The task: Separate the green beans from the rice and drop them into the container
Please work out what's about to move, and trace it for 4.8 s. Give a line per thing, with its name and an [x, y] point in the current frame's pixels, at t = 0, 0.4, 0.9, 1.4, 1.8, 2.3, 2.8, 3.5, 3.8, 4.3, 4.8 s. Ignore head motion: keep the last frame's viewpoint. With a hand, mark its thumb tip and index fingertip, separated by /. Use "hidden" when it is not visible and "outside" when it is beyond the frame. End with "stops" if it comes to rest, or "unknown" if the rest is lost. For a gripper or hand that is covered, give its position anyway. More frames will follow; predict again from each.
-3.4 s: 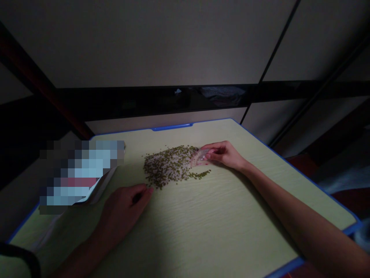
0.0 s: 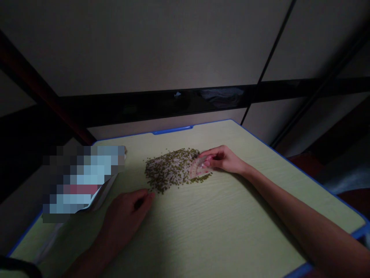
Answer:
pink transparent protractor: [201, 167] [200, 167] [199, 168] [199, 170] [200, 170] [200, 171] [199, 175] [190, 195] [185, 210] [179, 213] [208, 171]
small bunch of green beans: [201, 179] [201, 179] [201, 179] [201, 179] [201, 179] [201, 182] [201, 184] [201, 200] [201, 209] [205, 212] [205, 212]
right hand: [204, 166]/[196, 160] [203, 167]/[195, 161] [203, 166]/[195, 161] [203, 168]/[195, 163] [203, 168]/[195, 162] [203, 169]/[195, 164] [201, 172]/[192, 167] [193, 193]/[181, 185] [187, 207]/[175, 199] [184, 208]/[172, 199] [211, 171]/[208, 162]

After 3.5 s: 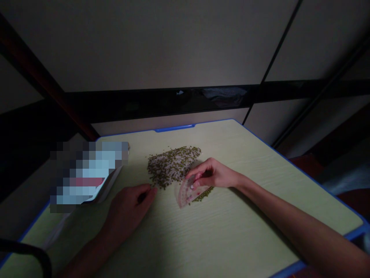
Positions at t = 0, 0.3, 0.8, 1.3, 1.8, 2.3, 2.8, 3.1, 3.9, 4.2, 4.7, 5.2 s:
pink transparent protractor: [191, 191] [186, 205] [180, 207] [210, 168] [221, 180] [212, 191] [204, 196] [194, 205] [164, 258] [158, 270] [194, 209] [230, 192]
small bunch of green beans: [202, 195] [202, 204] [205, 207] [205, 207] [205, 207] [205, 208] [202, 213] [195, 227] outside outside outside outside
right hand: [194, 189]/[183, 181] [188, 202]/[177, 194] [185, 202]/[174, 193] [212, 168]/[209, 160] [227, 180]/[227, 176] [217, 190]/[223, 190] [209, 195]/[211, 191] [198, 204]/[197, 193] [166, 254]/[163, 234] [160, 267]/[158, 243] [198, 213]/[196, 198] [234, 191]/[230, 177]

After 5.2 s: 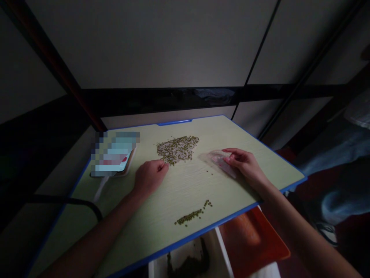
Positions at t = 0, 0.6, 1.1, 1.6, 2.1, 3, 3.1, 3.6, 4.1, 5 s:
pink transparent protractor: [221, 162] [212, 170] [211, 179] [206, 191] [200, 197] [184, 182] [180, 191] [180, 208] [182, 217] [183, 221]
small bunch of green beans: [191, 216] [191, 216] [191, 216] [191, 216] [191, 217] [186, 221] [186, 221] [186, 225] [188, 234] [190, 237]
right hand: [223, 159]/[221, 153] [216, 170]/[210, 163] [215, 179]/[218, 178] [211, 189]/[216, 188] [203, 193]/[209, 194] [190, 182]/[186, 175] [186, 186]/[177, 177] [184, 204]/[174, 195] [185, 215]/[177, 204] [185, 219]/[179, 208]

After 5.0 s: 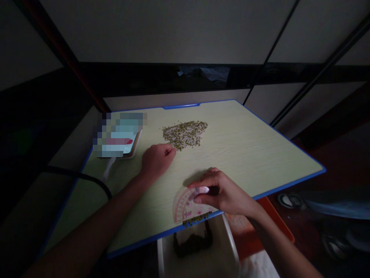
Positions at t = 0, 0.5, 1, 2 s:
small bunch of green beans: [197, 219] [197, 221] [194, 224] [195, 244]
right hand: [192, 203]/[186, 192] [193, 204]/[186, 195] [192, 206]/[186, 194] [196, 194]/[187, 186]

